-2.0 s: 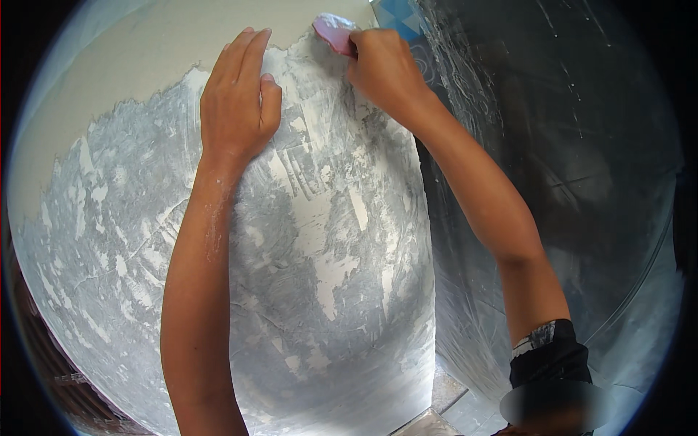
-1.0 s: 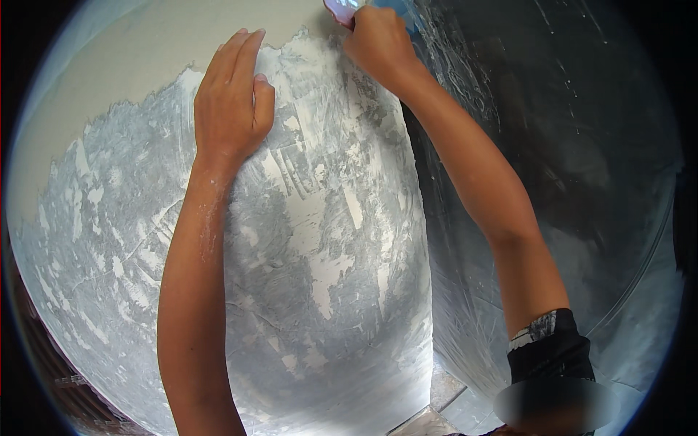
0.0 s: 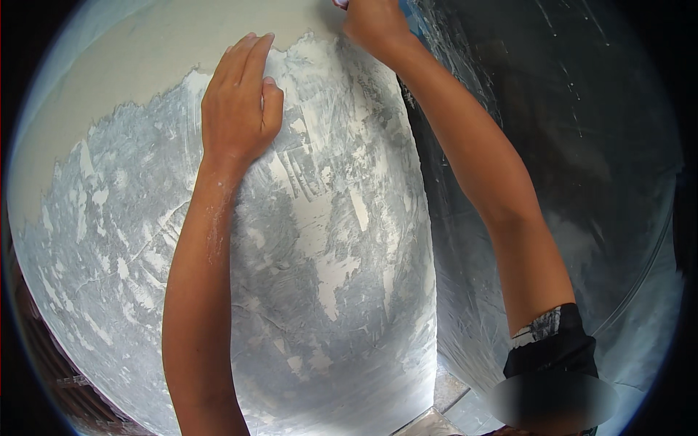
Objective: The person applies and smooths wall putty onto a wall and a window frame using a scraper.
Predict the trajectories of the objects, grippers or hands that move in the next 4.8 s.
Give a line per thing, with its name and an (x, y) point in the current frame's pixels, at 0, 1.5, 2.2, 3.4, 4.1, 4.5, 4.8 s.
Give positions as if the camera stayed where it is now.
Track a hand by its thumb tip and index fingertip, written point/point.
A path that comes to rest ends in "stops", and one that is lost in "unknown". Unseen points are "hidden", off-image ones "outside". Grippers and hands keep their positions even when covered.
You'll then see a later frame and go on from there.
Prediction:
pink plastic putty scraper: (340, 3) (438, 400) outside outside outside outside outside
left hand: (262, 82)/(267, 39) (388, 414)/(389, 395) outside outside stops
right hand: (348, 16)/(351, 18) (442, 401)/(439, 403) outside outside outside outside outside

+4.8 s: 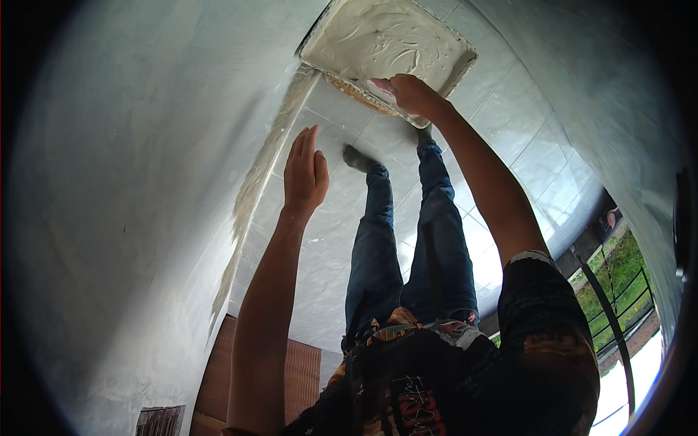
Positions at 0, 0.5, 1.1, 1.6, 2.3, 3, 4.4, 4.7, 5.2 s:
pink plastic putty scraper: (381, 87) (364, 70) (371, 76) (333, 109) hidden hidden hidden hidden hidden
right hand: (393, 88)/(391, 87) (378, 76)/(371, 68) (375, 72)/(369, 69) (394, 120)/(357, 92) unknown

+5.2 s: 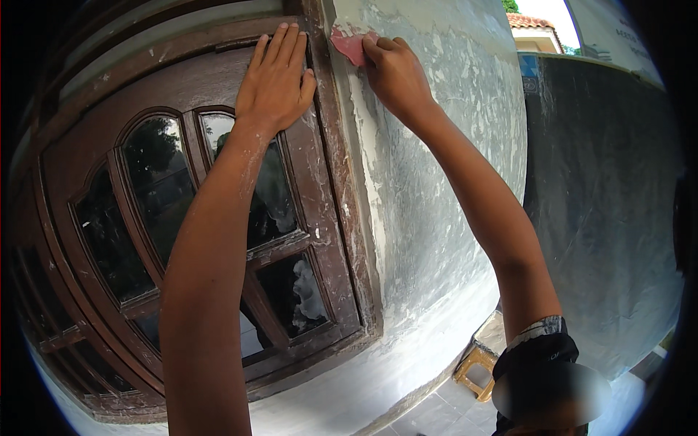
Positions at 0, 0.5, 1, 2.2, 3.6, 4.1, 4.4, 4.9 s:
pink plastic putty scraper: (351, 45) (352, 65) (342, 12) (359, 39) (360, 9) (363, 17) (356, 23) (362, 18)
right hand: (372, 58)/(365, 46) (375, 78)/(366, 58) (365, 19)/(357, 13) (371, 57)/(375, 53) (379, 27)/(374, 18) (381, 32)/(377, 26) (374, 46)/(371, 37) (382, 47)/(378, 38)

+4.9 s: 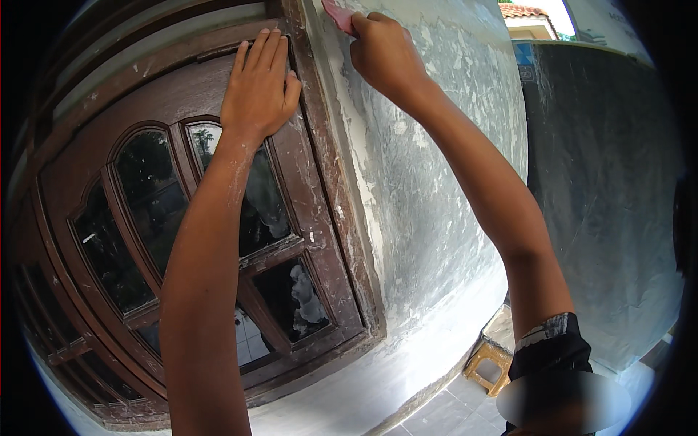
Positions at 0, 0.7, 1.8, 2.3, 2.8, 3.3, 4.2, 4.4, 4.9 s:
pink plastic putty scraper: (339, 16) (318, 67) (333, 5) (332, 12) (334, 15) (335, 27) (330, 23) (321, 39) (343, 16)
right hand: (362, 44)/(357, 35) (343, 86)/(337, 73) (353, 27)/(346, 18) (356, 32)/(349, 22) (354, 30)/(351, 27) (357, 46)/(353, 37) (356, 43)/(347, 33) (350, 63)/(341, 51) (362, 40)/(356, 29)

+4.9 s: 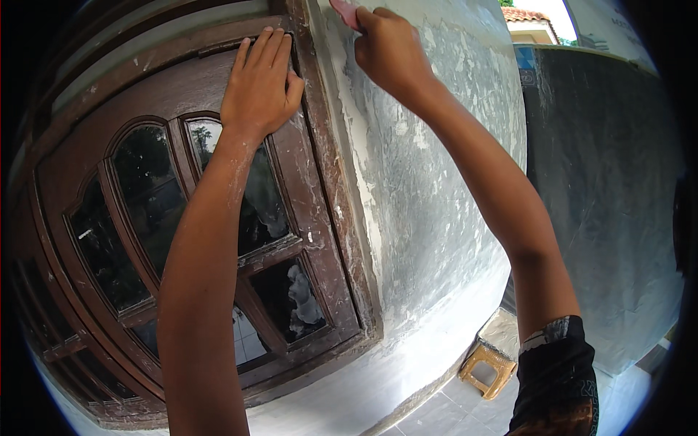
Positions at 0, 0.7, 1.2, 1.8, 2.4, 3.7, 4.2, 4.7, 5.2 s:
pink plastic putty scraper: (347, 12) (324, 60) (322, 74) (337, 4) (322, 51) (338, 17) (440, 174) (529, 208) (529, 268)
right hand: (366, 37)/(359, 25) (349, 86)/(345, 74) (351, 103)/(343, 88) (358, 30)/(350, 21) (349, 71)/(342, 57) (358, 45)/(352, 35) (451, 181)/(441, 188) (536, 213)/(528, 215) (531, 273)/(526, 275)

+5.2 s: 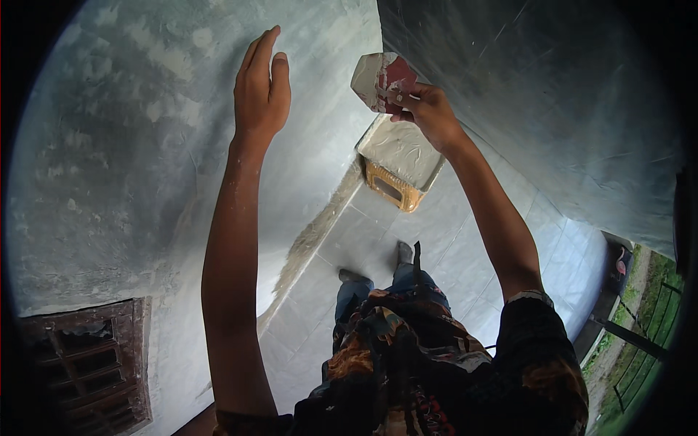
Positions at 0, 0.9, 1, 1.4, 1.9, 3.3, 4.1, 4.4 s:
pink plastic putty scraper: (385, 83) (393, 178) (391, 181) (411, 182) (414, 196) (398, 168) stops
left hand: (279, 58)/(278, 32) (354, 185)/(355, 178) (350, 189)/(352, 183) (353, 185)/(356, 179) (346, 187)/(349, 179) (361, 183)/(361, 177) (364, 187)/(363, 182) unknown
right hand: (389, 95)/(382, 94) (398, 184)/(395, 183) (394, 190)/(391, 188) (406, 187)/(404, 187) (420, 202)/(420, 200) (408, 172)/(405, 170) stops

